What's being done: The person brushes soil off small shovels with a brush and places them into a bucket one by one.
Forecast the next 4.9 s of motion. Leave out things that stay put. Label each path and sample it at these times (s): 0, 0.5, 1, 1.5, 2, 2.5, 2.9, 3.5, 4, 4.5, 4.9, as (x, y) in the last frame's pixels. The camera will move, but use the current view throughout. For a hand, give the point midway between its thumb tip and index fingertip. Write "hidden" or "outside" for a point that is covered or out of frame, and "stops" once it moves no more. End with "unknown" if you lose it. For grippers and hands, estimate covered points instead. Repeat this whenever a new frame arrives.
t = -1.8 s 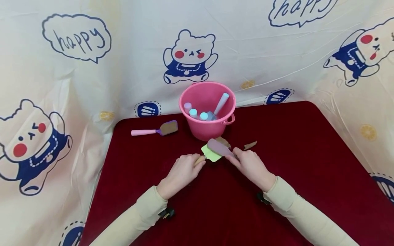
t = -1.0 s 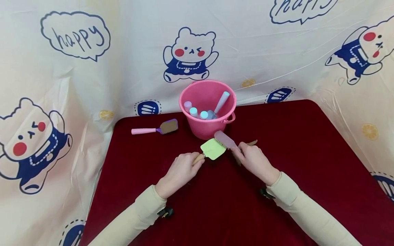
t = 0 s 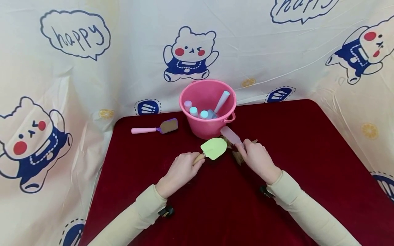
pink scrub brush: (235, 140) (233, 143) (221, 152) (222, 151) (225, 146) (224, 146) (234, 139) (229, 155) (233, 150) (234, 149) (236, 145)
left hand: (195, 163) (195, 163) (195, 163) (196, 161) (198, 158) (199, 157) (198, 160) (200, 158) (201, 159) stops
right hand: (236, 150) (233, 152) (224, 159) (223, 159) (226, 156) (225, 155) (235, 150) (230, 162) (231, 159) (234, 158) (235, 157)

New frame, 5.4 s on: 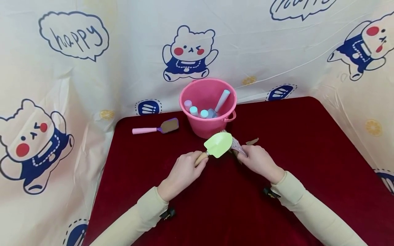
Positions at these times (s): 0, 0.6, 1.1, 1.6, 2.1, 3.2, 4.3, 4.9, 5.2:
green shovel with wooden handle: (214, 148) (201, 124) (203, 102) (210, 108) (202, 108) (205, 116) stops
purple shovel with pink handle: (160, 128) (160, 128) (160, 128) (160, 128) (160, 128) (162, 129) (161, 131) (172, 146) (184, 155)
pink scrub brush: (236, 146) (232, 154) (232, 157) (232, 158) (233, 160) (230, 161) (231, 162) (229, 161) (227, 159)
left hand: (201, 160) (184, 137) (188, 106) (206, 106) (200, 111) (149, 122) (148, 137) (157, 152) (169, 161)
right hand: (237, 157) (232, 163) (233, 165) (233, 167) (234, 169) (233, 170) (233, 171) (235, 165) (231, 163)

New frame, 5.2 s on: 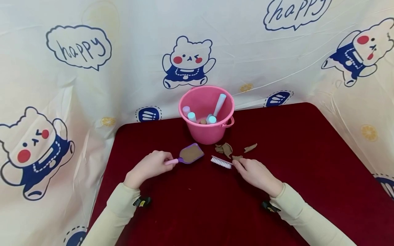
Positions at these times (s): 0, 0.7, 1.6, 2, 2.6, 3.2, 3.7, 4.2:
purple shovel with pink handle: (183, 159) (204, 164) (209, 161) (208, 160) (207, 159) stops
pink scrub brush: (226, 164) (225, 160) (223, 160) (221, 160) (223, 157) (221, 156) (219, 157) (217, 158)
left hand: (168, 166) (189, 172) (195, 168) (194, 168) (192, 169) (194, 166) stops
right hand: (230, 167) (230, 167) (226, 170) (224, 170) (225, 167) stops

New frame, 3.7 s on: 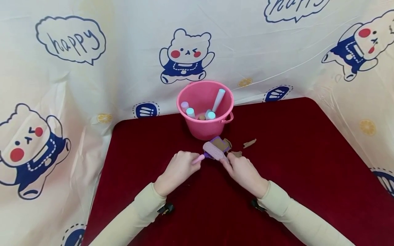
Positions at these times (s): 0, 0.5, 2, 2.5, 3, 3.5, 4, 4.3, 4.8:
pink scrub brush: (218, 154) (217, 154) (218, 155) (225, 147) (227, 148) (226, 150) (227, 149) (220, 154) (235, 141)
right hand: (220, 164) (222, 163) (222, 163) (226, 158) (228, 159) (227, 161) (228, 159) (223, 162) (235, 153)

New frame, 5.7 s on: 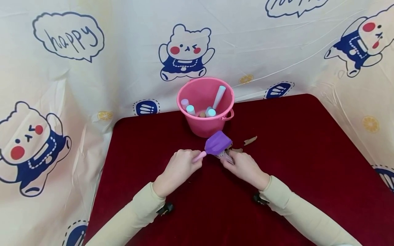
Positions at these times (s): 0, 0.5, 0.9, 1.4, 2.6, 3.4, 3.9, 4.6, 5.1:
pink scrub brush: (225, 156) (225, 157) (232, 149) (232, 150) (228, 155) (235, 148) (236, 145) (228, 154) (231, 153)
right hand: (222, 162) (221, 162) (228, 156) (228, 156) (224, 161) (230, 155) (231, 152) (224, 159) (226, 158)

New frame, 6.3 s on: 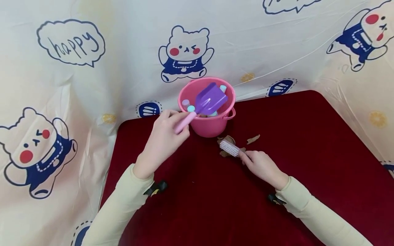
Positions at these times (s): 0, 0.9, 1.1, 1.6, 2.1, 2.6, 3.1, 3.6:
pink scrub brush: (234, 150) (235, 158) (235, 158) (233, 158) (235, 152) (259, 140) (276, 140) (278, 143)
left hand: (183, 121) (192, 107) (192, 106) (187, 110) (179, 129) (173, 146) (172, 152) (170, 154)
right hand: (236, 159) (239, 164) (239, 165) (237, 165) (239, 159) (264, 151) (278, 149) (277, 151)

